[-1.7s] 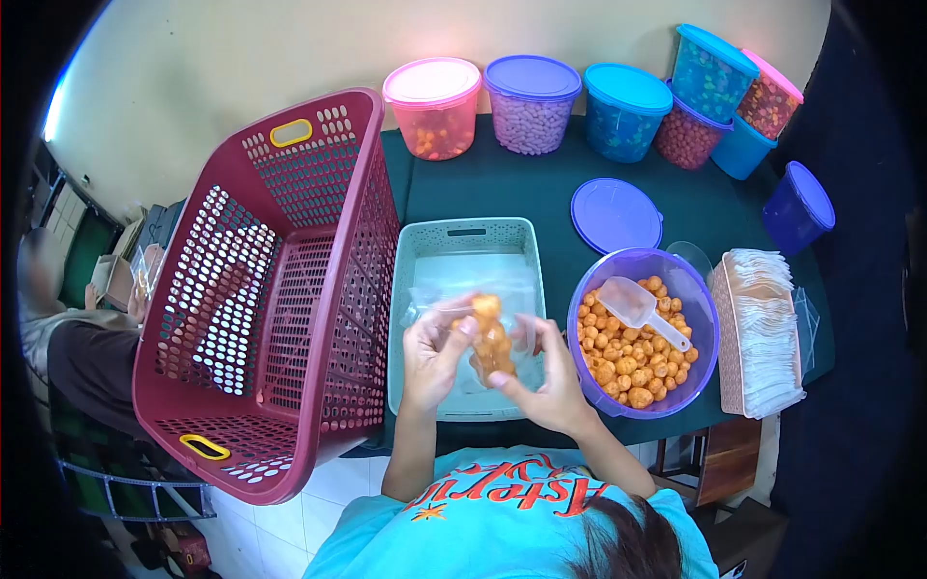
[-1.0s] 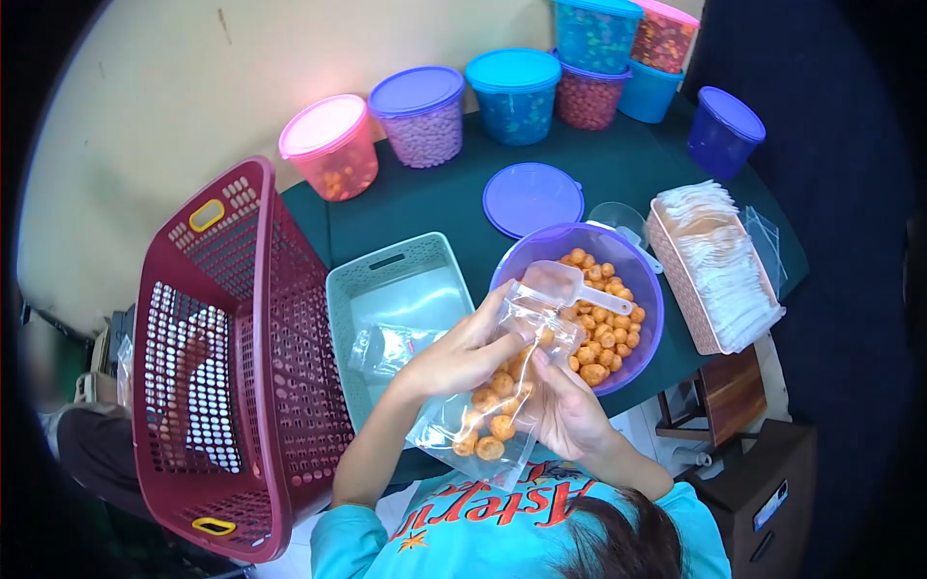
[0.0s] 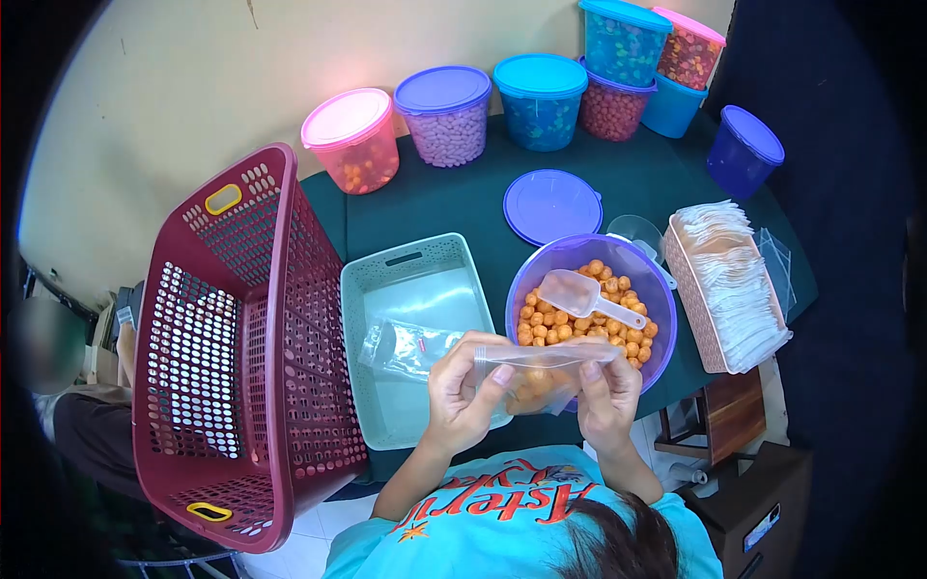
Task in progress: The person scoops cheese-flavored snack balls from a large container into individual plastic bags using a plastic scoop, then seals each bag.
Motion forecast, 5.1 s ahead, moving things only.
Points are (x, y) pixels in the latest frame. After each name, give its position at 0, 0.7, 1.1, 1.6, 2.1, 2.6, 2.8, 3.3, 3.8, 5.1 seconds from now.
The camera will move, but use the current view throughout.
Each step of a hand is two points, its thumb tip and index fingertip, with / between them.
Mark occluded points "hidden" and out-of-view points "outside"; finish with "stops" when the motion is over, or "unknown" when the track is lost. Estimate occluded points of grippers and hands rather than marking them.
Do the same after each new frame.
clear zip bag of snack balls: (539, 379) (538, 392) (548, 399) (506, 422) (229, 449) (492, 445) (492, 445) (459, 438) (262, 428) hidden
left hand: (505, 368)/(511, 355) (521, 403)/(517, 392) (500, 450)/(502, 429) (388, 502)/(385, 488) (180, 546)/(158, 521) (194, 523)/(180, 498) (219, 557)/(207, 518) (436, 517)/(420, 477) (289, 442)/(248, 417) (635, 318)/(624, 271)
right hand: (579, 369)/(566, 349) (535, 399)/(538, 391) (495, 429)/(500, 406) (451, 470)/(443, 468) (497, 453)/(487, 409) (434, 470)/(406, 459) (424, 472)/(409, 466) (436, 471)/(425, 467) (490, 487)/(522, 475) (717, 263)/(711, 257)

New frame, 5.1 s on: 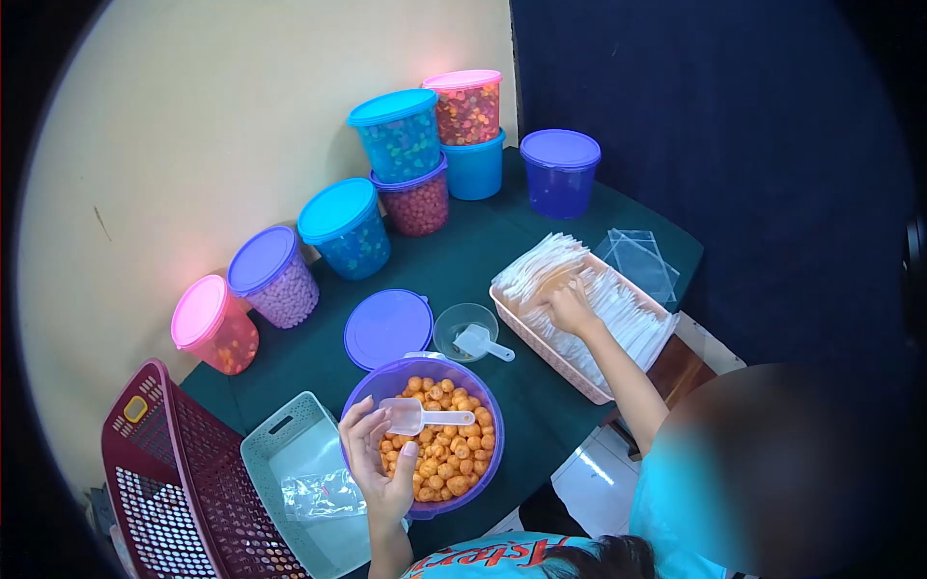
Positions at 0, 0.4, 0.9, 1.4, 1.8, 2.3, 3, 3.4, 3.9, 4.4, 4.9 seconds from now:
clear zip bag of snack balls: hidden (515, 301) (319, 546) (328, 550) (328, 550) (346, 559) (324, 553) (359, 569) (358, 571) (357, 560) (342, 553)
translucent plastic scoop: (416, 417) (416, 417) (416, 417) (416, 417) (416, 417) (416, 417) (416, 417) (416, 417) (416, 417) (407, 411) (439, 376)
left hand: (406, 443)/(377, 410) (369, 473)/(354, 446) (234, 543)/(301, 489) (256, 528)/(311, 483) (263, 523)/(319, 480) (272, 526)/(317, 485) (300, 550)/(314, 498) outside/(363, 525) outside/(371, 550) outside/(354, 535) (379, 575)/(330, 524)
right hand: (552, 307)/(544, 304) (556, 306)/(551, 299) (333, 520)/(334, 495) (318, 520)/(282, 501) (319, 520)/(287, 501) (326, 519)/(300, 508) (318, 522)/(310, 518) (372, 560)/(363, 559) (398, 573)/(390, 572) (425, 428)/(417, 409) (452, 389)/(438, 376)

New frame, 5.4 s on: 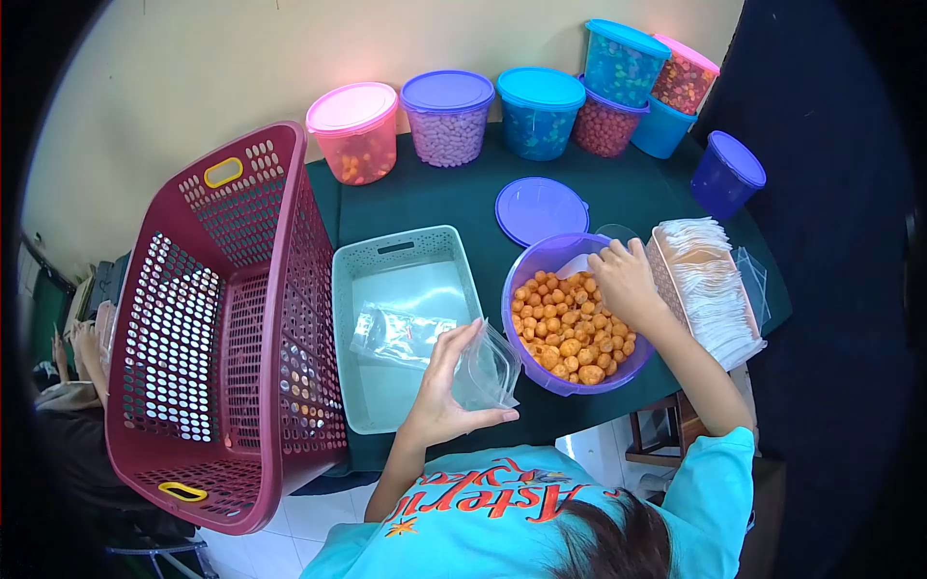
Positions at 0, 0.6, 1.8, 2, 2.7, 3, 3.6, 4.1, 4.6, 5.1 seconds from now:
clear zip bag of snack balls: (484, 371) (476, 359) (511, 335) (496, 355) (450, 339) (426, 330) (432, 327) (449, 332) (464, 360) (467, 357)
translucent plastic scoop: (582, 268) (565, 303) (559, 295) (536, 314) (610, 259) (586, 296) (581, 286) stops
left hand: (514, 417)/(481, 324) (508, 385)/(476, 303) (547, 368)/(516, 286) (550, 368)/(517, 294) (475, 335)/(440, 267) (399, 338)/(416, 253) (448, 337)/(425, 259) (389, 308)/(430, 263) (429, 323)/(460, 298) (445, 332)/(447, 322)
right hand: (604, 277)/(598, 269) (580, 302)/(587, 296) (592, 269)/(602, 269) (572, 285)/(582, 275) (647, 227)/(661, 235) (594, 293)/(597, 263) (485, 350)/(462, 273) (493, 303)/(490, 256) (488, 322)/(475, 318) (493, 325)/(476, 318)

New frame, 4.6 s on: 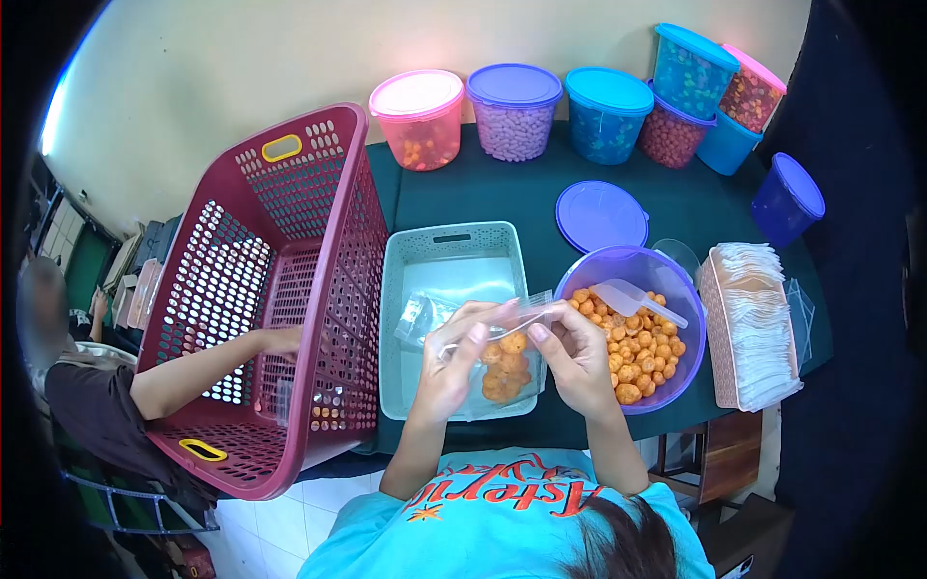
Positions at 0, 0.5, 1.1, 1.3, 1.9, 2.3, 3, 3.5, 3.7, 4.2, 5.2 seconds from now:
clear zip bag of snack balls: (505, 359) (510, 356) (515, 378) (517, 379) (509, 382) (511, 382) (513, 324) (297, 358) stops
left hand: (475, 325)/(509, 302) (490, 335)/(494, 324) (506, 362)/(502, 345) (502, 361)/(499, 341) (483, 345)/(491, 340) (504, 359)/(505, 350) (351, 351)/(389, 316) (416, 366)/(417, 347) (450, 378)/(454, 354) (581, 369)/(585, 359) (535, 376)/(546, 367)
right hand: (534, 330)/(522, 324) (539, 334)/(523, 324) (516, 352)/(518, 349) (519, 356)/(515, 339) (533, 353)/(515, 342) (522, 361)/(521, 350) (534, 326)/(517, 310) (347, 382)/(288, 351) (441, 425)/(396, 393) (760, 306)/(758, 297) (807, 325)/(810, 317)

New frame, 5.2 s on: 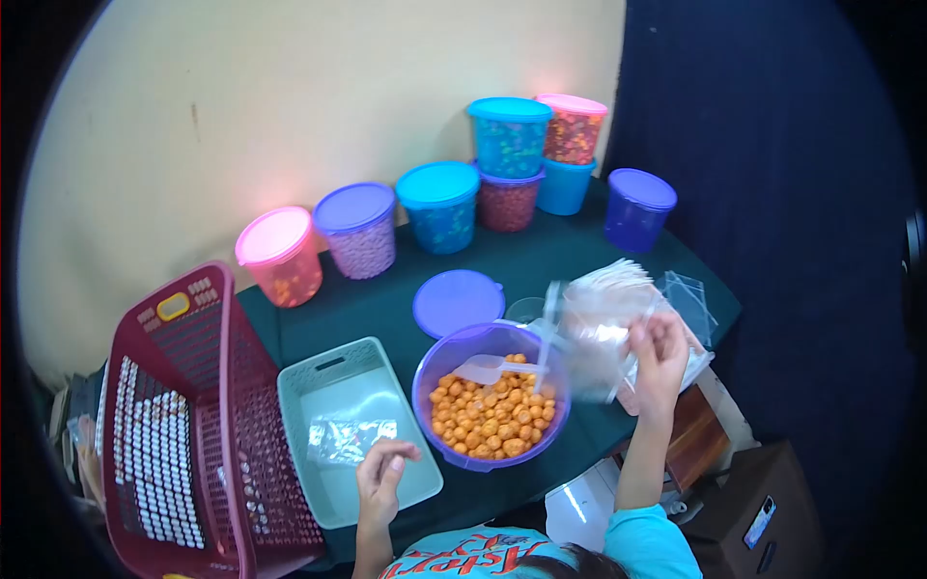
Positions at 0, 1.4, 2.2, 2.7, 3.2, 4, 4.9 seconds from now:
clear zip bag of snack balls: (601, 339) (393, 500) (389, 476) (394, 474) (399, 479) (400, 475) (395, 471)
translucent plastic scoop: (491, 369) (491, 369) (486, 370) (500, 371) (545, 361) (534, 373) (482, 382)
left hand: (401, 459)/(411, 450) (352, 487)/(410, 423) (406, 504)/(378, 435) (416, 503)/(376, 431) (423, 506)/(384, 439) (427, 501)/(383, 446) (421, 495)/(376, 443)
right hand: (637, 327)/(640, 318) (401, 462)/(395, 455) (519, 369)/(513, 356) (511, 364)/(511, 354) (534, 331)/(537, 322) (560, 339)/(555, 349) (513, 344)/(507, 357)

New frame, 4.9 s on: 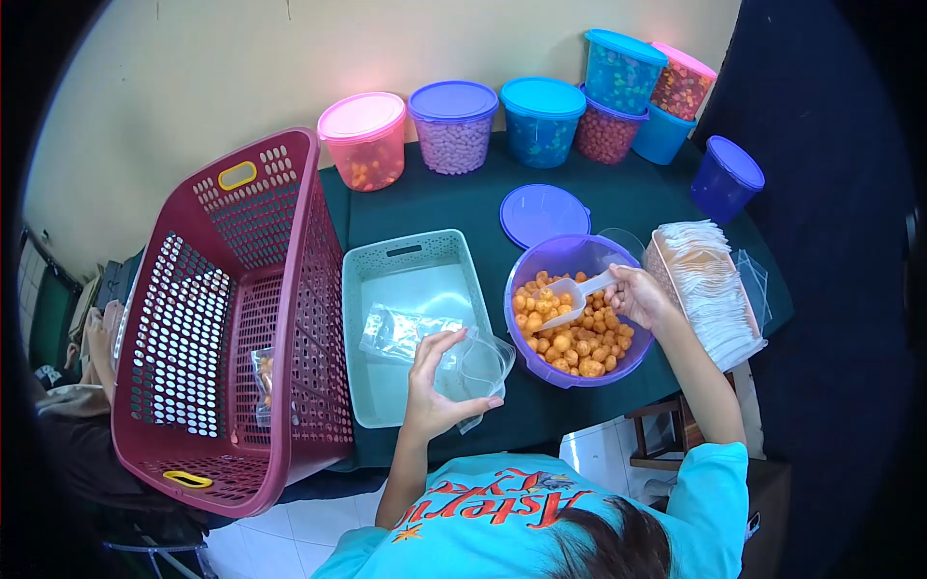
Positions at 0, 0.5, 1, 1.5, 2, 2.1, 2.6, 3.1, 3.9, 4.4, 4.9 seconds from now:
clear zip bag of snack balls: (477, 371) (475, 362) (488, 366) (479, 376) (496, 397) (495, 404) (499, 406) (500, 383) (496, 368) stops
translucent plastic scoop: (569, 297) (572, 285) (554, 300) (536, 315) (542, 330) (538, 336) (533, 336) (545, 302) (514, 301) (505, 309) (506, 300)
left hand: (498, 402)/(464, 336) (501, 380)/(467, 321) (523, 373)/(489, 313) (527, 371)/(491, 317) (509, 374)/(506, 332) (504, 399)/(515, 367) (510, 428)/(533, 387) (509, 413)/(527, 354) (511, 389)/(521, 344) (509, 382)/(522, 353) (508, 376)/(520, 349)
right hand: (614, 263)/(605, 275) (620, 253)/(615, 267) (608, 237)/(603, 257) (573, 245)/(572, 265) (566, 244)/(566, 270) (558, 252)/(557, 278) (544, 258)/(552, 283) (576, 215)/(574, 244) (545, 218)/(550, 242) (544, 225)/(549, 252) (542, 225)/(542, 250)

